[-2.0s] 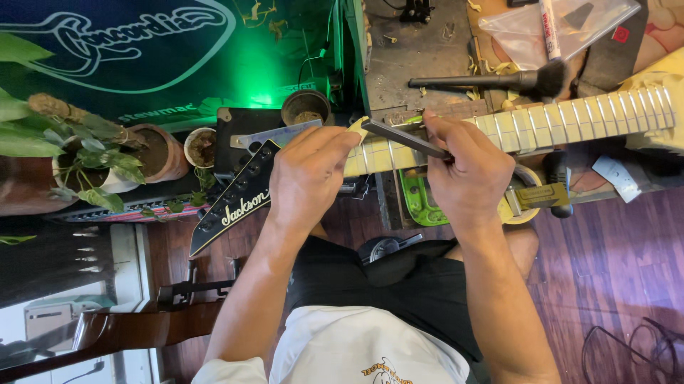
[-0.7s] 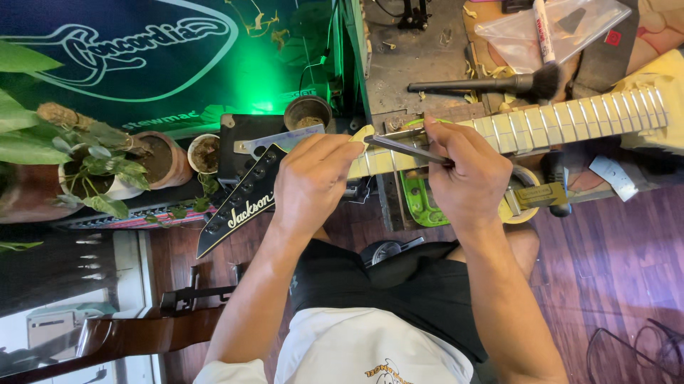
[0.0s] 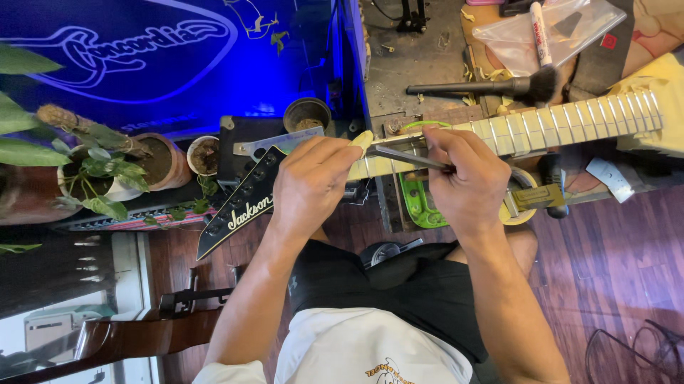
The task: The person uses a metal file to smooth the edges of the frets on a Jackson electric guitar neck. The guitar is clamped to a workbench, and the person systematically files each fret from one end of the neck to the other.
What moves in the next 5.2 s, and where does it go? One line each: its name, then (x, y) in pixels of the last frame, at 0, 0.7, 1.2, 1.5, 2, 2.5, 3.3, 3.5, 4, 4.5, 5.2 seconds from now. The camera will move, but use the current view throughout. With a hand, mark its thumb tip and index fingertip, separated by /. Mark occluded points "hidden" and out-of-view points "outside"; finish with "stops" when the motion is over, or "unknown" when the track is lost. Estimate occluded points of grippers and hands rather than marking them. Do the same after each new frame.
metal fret file with red handle: (411, 159) (414, 163) (418, 169) (420, 171) (421, 177) (457, 196) (403, 206) (391, 154) (400, 197) (396, 179) (476, 146)
thin metal fret rocker with taped end: (392, 141) (393, 146) (390, 153) (389, 156) (390, 161) (371, 190) (376, 211) (372, 205) (375, 210) (375, 206) (378, 212)
left hand: (347, 155)/(362, 157) (349, 158)/(362, 159) (350, 162)/(359, 163) (351, 163)/(360, 165) (352, 166)/(358, 170) (366, 187)/(364, 183) (357, 199)/(351, 206) (347, 197)/(353, 202) (353, 194)/(353, 204) (349, 190)/(352, 200) (355, 202)/(353, 203)
right hand: (438, 138)/(424, 138) (440, 142)/(424, 138) (442, 145)/(426, 144) (441, 147)/(426, 144) (440, 150)/(426, 149) (437, 209)/(443, 200) (415, 277)/(415, 232) (396, 225)/(401, 178) (405, 268)/(409, 221) (400, 257)/(408, 207) (460, 217)/(511, 177)

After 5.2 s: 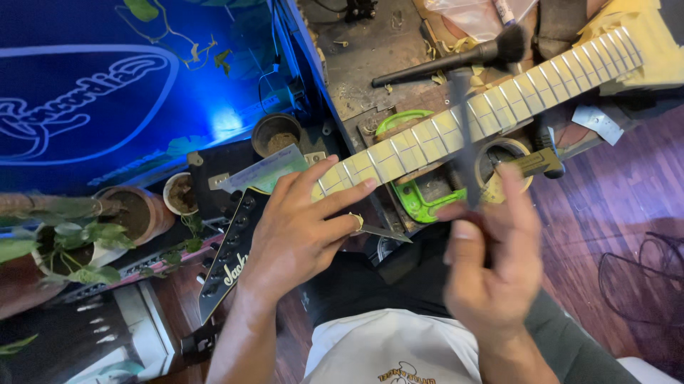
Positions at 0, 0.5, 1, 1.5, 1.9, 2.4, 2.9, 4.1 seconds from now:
metal fret file with red handle: (466, 144) (447, 169) (411, 149) (407, 160) (419, 172) (420, 178) (423, 179) (427, 183)
thin metal fret rocker with taped end: (378, 230) (380, 180) (372, 162) (367, 170) (372, 181) (373, 186) stops
left hand: (351, 224)/(349, 228) (360, 186)/(347, 187) (338, 180)/(340, 189) (336, 185)/(341, 192) (339, 190)/(343, 201) (339, 193)/(346, 204) (342, 195)/(346, 209) (344, 199)/(350, 211)
right hand: (467, 223)/(511, 170) (414, 168)/(416, 161) (416, 150)/(407, 153) (423, 152)/(406, 147) (430, 160)/(414, 154) (434, 163)/(416, 157) (432, 166)/(417, 161) (434, 166)/(418, 163)

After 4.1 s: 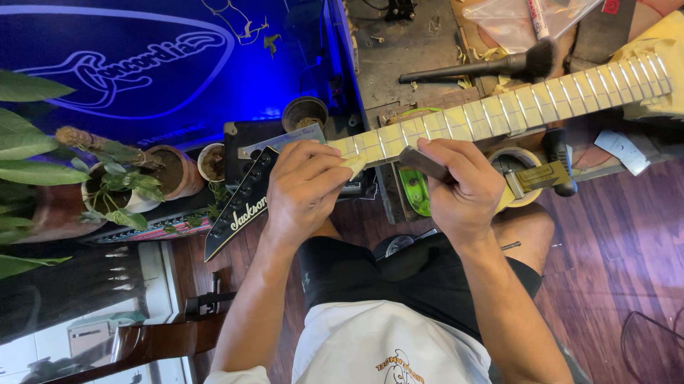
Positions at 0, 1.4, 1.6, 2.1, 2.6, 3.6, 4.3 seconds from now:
metal fret file with red handle: (427, 165) (401, 193) (395, 172) (398, 182) (382, 133) (436, 135) (434, 153)
thin metal fret rocker with taped end: (379, 161) (376, 200) (375, 197) (378, 197) (372, 191) (386, 156) (384, 158)
left hand: (349, 166)/(352, 178) (357, 187)/(356, 196) (360, 187)/(359, 194) (355, 187)/(359, 195) (354, 187)/(355, 194) (361, 162)/(348, 163) (352, 164)/(347, 174)
right hand: (438, 152)/(421, 144) (417, 258)/(414, 215) (403, 246)/(404, 199) (409, 260)/(408, 210) (394, 205)/(395, 156) (423, 141)/(419, 138) (429, 145)/(420, 151)

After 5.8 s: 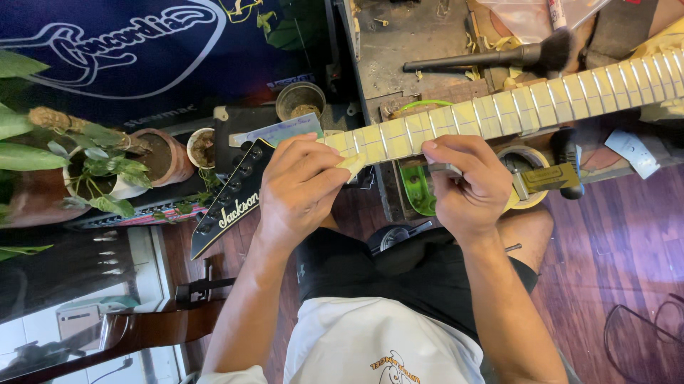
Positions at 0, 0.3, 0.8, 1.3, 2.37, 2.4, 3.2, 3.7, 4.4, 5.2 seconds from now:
metal fret file with red handle: (446, 170) (447, 168) (431, 153) (434, 155) (438, 158) (437, 158) (439, 159) (444, 169) (397, 182) (392, 151)
thin metal fret rocker with taped end: (387, 161) (386, 160) (380, 156) (380, 155) (382, 157) (381, 157) (383, 155) (384, 188) (372, 195) (370, 196)
left hand: (348, 165)/(346, 180) (348, 164)/(346, 180) (342, 158)/(343, 171) (342, 159)/(343, 171) (345, 158)/(345, 172) (346, 158)/(346, 171) (346, 156)/(345, 170) (367, 182)/(357, 180) (348, 180)/(351, 194) (345, 173)/(347, 191)
right hand: (433, 149)/(425, 147) (433, 149)/(425, 147) (433, 137)/(421, 134) (432, 137)/(420, 136) (435, 140)/(424, 138) (436, 140)/(425, 139) (436, 141)/(425, 139) (431, 208)/(431, 187) (403, 257)/(405, 208) (397, 235)/(402, 182)

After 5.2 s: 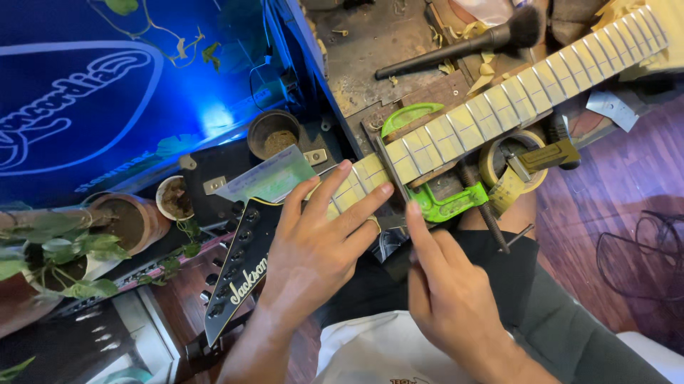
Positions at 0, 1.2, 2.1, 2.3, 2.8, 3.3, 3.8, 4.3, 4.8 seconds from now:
metal fret file with red handle: (394, 175) (407, 212) (418, 224) (397, 191) (461, 189) (447, 139) (433, 176) stops
thin metal fret rocker with taped end: (389, 235) (389, 227) (386, 233) (388, 230) (388, 221) (393, 184) (390, 192) stops
left hand: (356, 217)/(363, 234) (357, 215)/(365, 233) (354, 224)/(363, 241) (357, 226)/(365, 241) (375, 237)/(358, 241) (366, 198)/(354, 202) (352, 203)/(354, 215) (353, 202)/(359, 212) (354, 202)/(359, 211)
right hand: (421, 261)/(415, 208) (435, 291)/(430, 242) (452, 291)/(442, 248) (424, 274)/(419, 223) (433, 234)/(434, 205) (436, 166)/(436, 163) (436, 166)/(433, 172) (440, 160)/(432, 161) (443, 159)/(432, 159)

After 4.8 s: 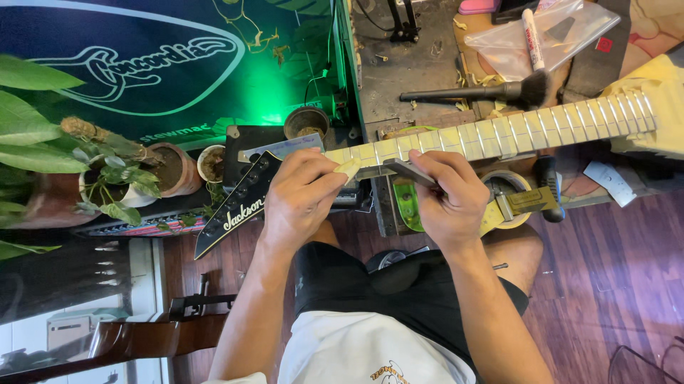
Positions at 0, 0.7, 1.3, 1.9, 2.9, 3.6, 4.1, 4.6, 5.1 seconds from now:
metal fret file with red handle: (414, 174) (418, 178) (420, 177) (418, 178) (390, 186) (409, 192) (387, 202) (381, 158) (390, 198)
thin metal fret rocker with taped end: (372, 172) (375, 173) (376, 174) (375, 171) (352, 175) (363, 213) (358, 219) stops
left hand: (342, 173)/(344, 182) (342, 175)/(345, 185) (344, 176)/(346, 185) (342, 173)/(343, 183) (319, 178)/(319, 187) (347, 207)/(364, 183) (343, 216)/(338, 209) stops
right hand: (423, 162)/(411, 156) (425, 166)/(413, 160) (425, 165)/(413, 160) (424, 161)/(412, 156) (401, 166)/(382, 162) (422, 253)/(425, 205) (392, 278)/(395, 225) (386, 232)/(390, 184) (392, 274)/(396, 224)

